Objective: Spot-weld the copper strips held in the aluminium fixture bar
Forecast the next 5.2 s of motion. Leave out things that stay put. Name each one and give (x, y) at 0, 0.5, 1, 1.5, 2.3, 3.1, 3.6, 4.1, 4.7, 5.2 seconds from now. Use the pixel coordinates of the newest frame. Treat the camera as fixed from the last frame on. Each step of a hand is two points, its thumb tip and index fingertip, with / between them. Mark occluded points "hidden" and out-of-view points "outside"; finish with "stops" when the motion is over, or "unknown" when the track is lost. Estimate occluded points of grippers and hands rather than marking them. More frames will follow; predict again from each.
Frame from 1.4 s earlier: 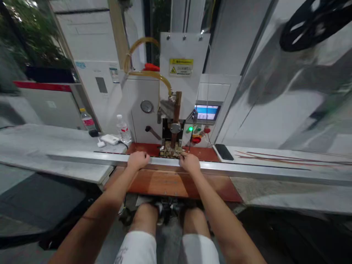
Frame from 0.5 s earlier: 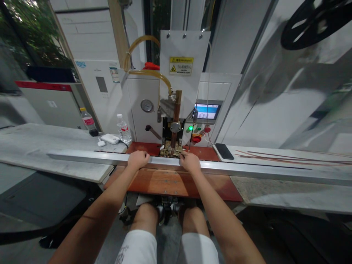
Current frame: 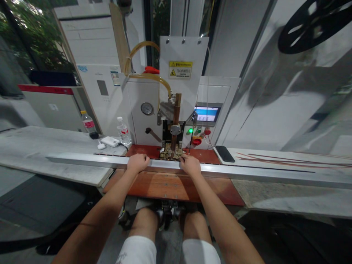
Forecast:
left hand: (147, 157)/(145, 161) (147, 158)/(145, 161) (147, 158)/(145, 162) (147, 159)/(146, 162) (147, 161)/(147, 160) (149, 160)/(149, 160) (150, 160)/(151, 160) stops
right hand: (180, 157)/(181, 159) (181, 158)/(182, 159) (182, 159)/(182, 160) (182, 160)/(183, 161) (184, 161)/(185, 161) (186, 161)/(187, 162) (187, 161)/(189, 162) stops

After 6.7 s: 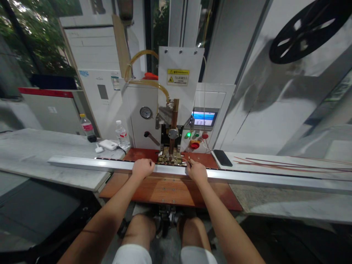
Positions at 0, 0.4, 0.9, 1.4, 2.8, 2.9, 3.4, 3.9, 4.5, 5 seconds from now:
right hand: (188, 163)/(189, 164) (188, 163)/(189, 164) (187, 162)/(188, 164) (186, 161)/(188, 163) (179, 161)/(180, 162) stops

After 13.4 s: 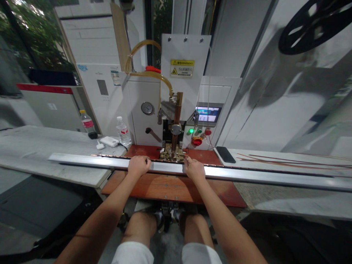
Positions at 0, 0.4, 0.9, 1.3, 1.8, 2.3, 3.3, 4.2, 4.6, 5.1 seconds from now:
right hand: (186, 160)/(187, 160) (186, 160)/(187, 160) (186, 160)/(188, 161) (187, 160)/(189, 161) (188, 161)/(189, 161) (188, 161)/(190, 161) (190, 161)/(192, 162) stops

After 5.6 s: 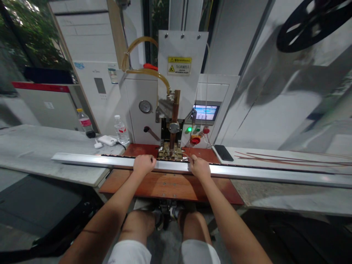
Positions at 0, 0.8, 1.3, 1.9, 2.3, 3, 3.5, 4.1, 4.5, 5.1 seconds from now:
left hand: (154, 158)/(152, 161) (154, 158)/(152, 161) (155, 158)/(152, 160) (155, 157)/(152, 160) (155, 157)/(152, 160) (155, 157)/(152, 160) (154, 156)/(152, 160) (154, 157)/(153, 160) (152, 154)/(153, 156) (145, 154)/(146, 157)
right hand: (190, 159)/(192, 161) (190, 158)/(192, 159) (190, 157)/(191, 158) (190, 157)/(191, 158) (189, 156)/(190, 157) (188, 154)/(189, 154) (181, 155)/(182, 156) stops

